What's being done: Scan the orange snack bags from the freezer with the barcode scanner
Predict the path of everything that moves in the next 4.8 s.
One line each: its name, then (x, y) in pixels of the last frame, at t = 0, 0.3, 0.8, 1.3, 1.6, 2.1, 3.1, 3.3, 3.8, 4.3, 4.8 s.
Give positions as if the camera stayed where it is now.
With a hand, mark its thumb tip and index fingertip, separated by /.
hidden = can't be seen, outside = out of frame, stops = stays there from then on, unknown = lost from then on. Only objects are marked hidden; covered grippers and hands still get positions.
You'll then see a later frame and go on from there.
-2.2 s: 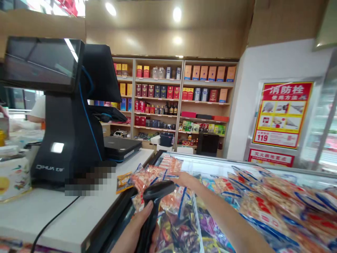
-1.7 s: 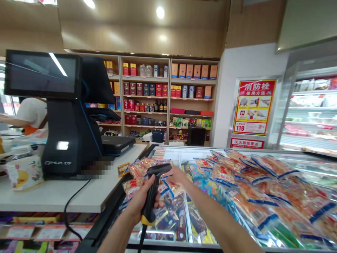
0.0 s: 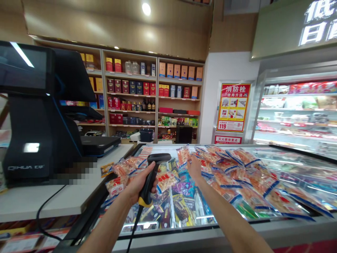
black and yellow barcode scanner: (151, 176) (144, 177) (140, 182) (145, 187) (153, 187) (150, 181) (125, 186) (125, 188) (141, 186) (152, 183) (154, 179)
orange snack bag: (166, 182) (166, 182) (161, 183) (178, 166) (182, 167) (185, 155) (181, 170) stops
orange snack bag: hidden hidden hidden hidden hidden hidden (140, 188) (139, 189) (174, 167) (180, 166) (180, 166)
left hand: (155, 163)/(157, 178) (148, 164)/(150, 178) (143, 169)/(149, 179) (147, 171)/(155, 182) (156, 171)/(164, 181) (153, 168)/(159, 178) (129, 173)/(135, 182) (130, 173)/(135, 184) (145, 171)/(151, 182) (155, 169)/(163, 179) (157, 166)/(165, 174)
right hand: (189, 162)/(187, 161) (190, 160)/(187, 157) (164, 192)/(163, 175) (182, 168)/(180, 168) (184, 168)/(182, 170) (190, 156)/(189, 155) (151, 175)/(157, 177) (143, 185)/(150, 186) (182, 168)/(179, 167) (185, 169)/(182, 168) (186, 169)/(183, 167)

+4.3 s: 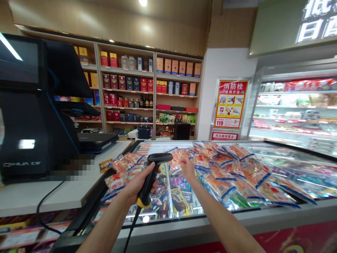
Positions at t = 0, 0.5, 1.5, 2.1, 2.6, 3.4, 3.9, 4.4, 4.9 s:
black and yellow barcode scanner: (151, 176) (153, 172) (152, 167) (152, 183) (144, 180) (159, 176) (162, 173) (164, 176) (165, 174)
orange snack bag: (178, 160) (178, 160) (175, 161) (170, 181) (170, 184) (181, 160) stops
left hand: (154, 163)/(162, 172) (155, 160)/(163, 167) (153, 156)/(159, 164) (155, 171)/(159, 178) (148, 168)/(152, 175) (162, 163)/(170, 170) (165, 160)/(172, 168) (166, 160)/(173, 170) (169, 159)/(175, 168)
right hand: (183, 163)/(180, 162) (184, 163)/(181, 162) (182, 164)/(181, 163) (167, 185)/(164, 177) (172, 181)/(173, 179) (183, 160)/(187, 160) stops

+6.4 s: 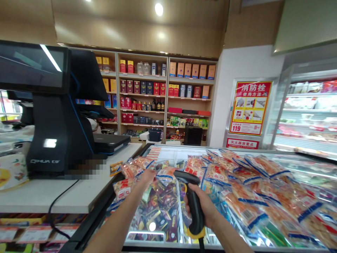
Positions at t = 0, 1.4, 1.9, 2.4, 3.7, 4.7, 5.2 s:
black and yellow barcode scanner: (193, 200) (145, 175) (119, 184) (76, 198) (148, 189) (160, 192) (147, 183)
orange snack bag: (165, 174) (171, 178) (198, 156) (199, 164) (199, 165) hidden hidden
orange snack bag: (124, 188) (124, 188) (124, 188) (124, 188) (164, 195) (198, 169) (204, 160)
left hand: (158, 168)/(157, 166) (152, 174)/(152, 176) unknown
right hand: (190, 184)/(186, 195) (175, 178)/(181, 172) (200, 158)/(198, 153) (192, 167)/(194, 162) (170, 184)/(172, 188) (205, 167)/(206, 170) (202, 162)/(199, 156)

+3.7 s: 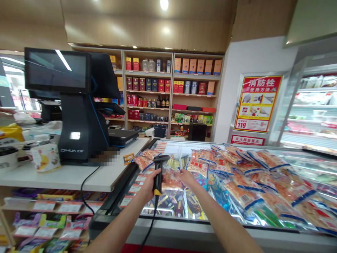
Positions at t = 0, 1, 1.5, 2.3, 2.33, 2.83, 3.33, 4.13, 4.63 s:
black and yellow barcode scanner: (158, 174) (170, 174) (158, 169) (127, 169) (127, 169) (135, 171) (148, 171) (170, 175) (170, 175)
orange snack bag: (172, 180) (202, 160) (207, 152) hidden hidden hidden hidden hidden hidden
orange snack bag: (143, 162) (143, 162) (143, 162) (144, 160) (144, 160) (153, 167) (165, 166) (194, 158) (195, 157)
left hand: (160, 170)/(162, 175) (172, 166)/(177, 172) (163, 163)/(162, 168) (133, 163)/(135, 169) (132, 163)/(134, 169) (140, 164)/(141, 169) (154, 165)/(155, 169) (175, 170)/(176, 176) (176, 168)/(175, 175)
right hand: (176, 172)/(178, 176) (208, 159)/(208, 161) (205, 154)/(202, 149) (143, 166)/(148, 157) (141, 166)/(147, 156) (157, 176)/(163, 171) (166, 168)/(170, 166) (187, 162)/(190, 159) (189, 161)/(192, 159)

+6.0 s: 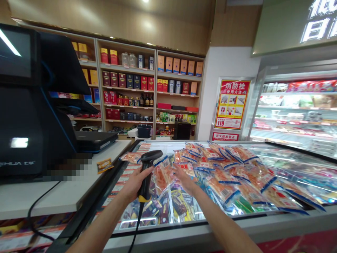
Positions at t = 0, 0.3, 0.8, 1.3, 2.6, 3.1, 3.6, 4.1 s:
black and yellow barcode scanner: (147, 174) (139, 173) (155, 187) (150, 192) (119, 194) (94, 196) (98, 198) (106, 206)
orange snack bag: (163, 175) (175, 170) (179, 166) (178, 165) (181, 162) (181, 158) stops
orange snack bag: (132, 157) (132, 157) (132, 157) (132, 157) (132, 157) (129, 158) (134, 163) (154, 157)
left hand: (153, 168)/(153, 170) (148, 167)/(147, 167) (165, 181)/(163, 190) (159, 185)/(157, 192) (131, 183)/(127, 192) (105, 187)/(102, 197) (109, 187)/(108, 196) (119, 191)/(118, 200)
right hand: (174, 174)/(171, 168) (175, 173)/(176, 172) (178, 170)/(179, 169) (178, 169)/(179, 165) (180, 164)/(181, 163) (136, 158)/(137, 153) (140, 163)/(146, 165) (157, 158)/(158, 156)

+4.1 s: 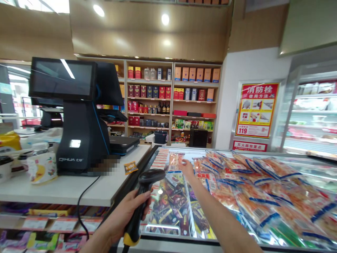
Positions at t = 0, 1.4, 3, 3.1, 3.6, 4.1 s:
black and yellow barcode scanner: (141, 202) (194, 190) (206, 193) (210, 190) (238, 175) (240, 176)
orange snack bag: (176, 162) (209, 178) (171, 162) (169, 162) (154, 167) (155, 169)
left hand: (151, 191)/(149, 199) (193, 179)/(196, 186) (172, 171)/(165, 163) (169, 171)/(163, 163) (161, 169)/(156, 161) (198, 185)/(203, 175)
right hand: (178, 163)/(178, 161) (215, 180)/(210, 174) (203, 181)/(200, 191) (207, 179)/(204, 189) (237, 168)/(232, 174) (239, 169)/(235, 175)

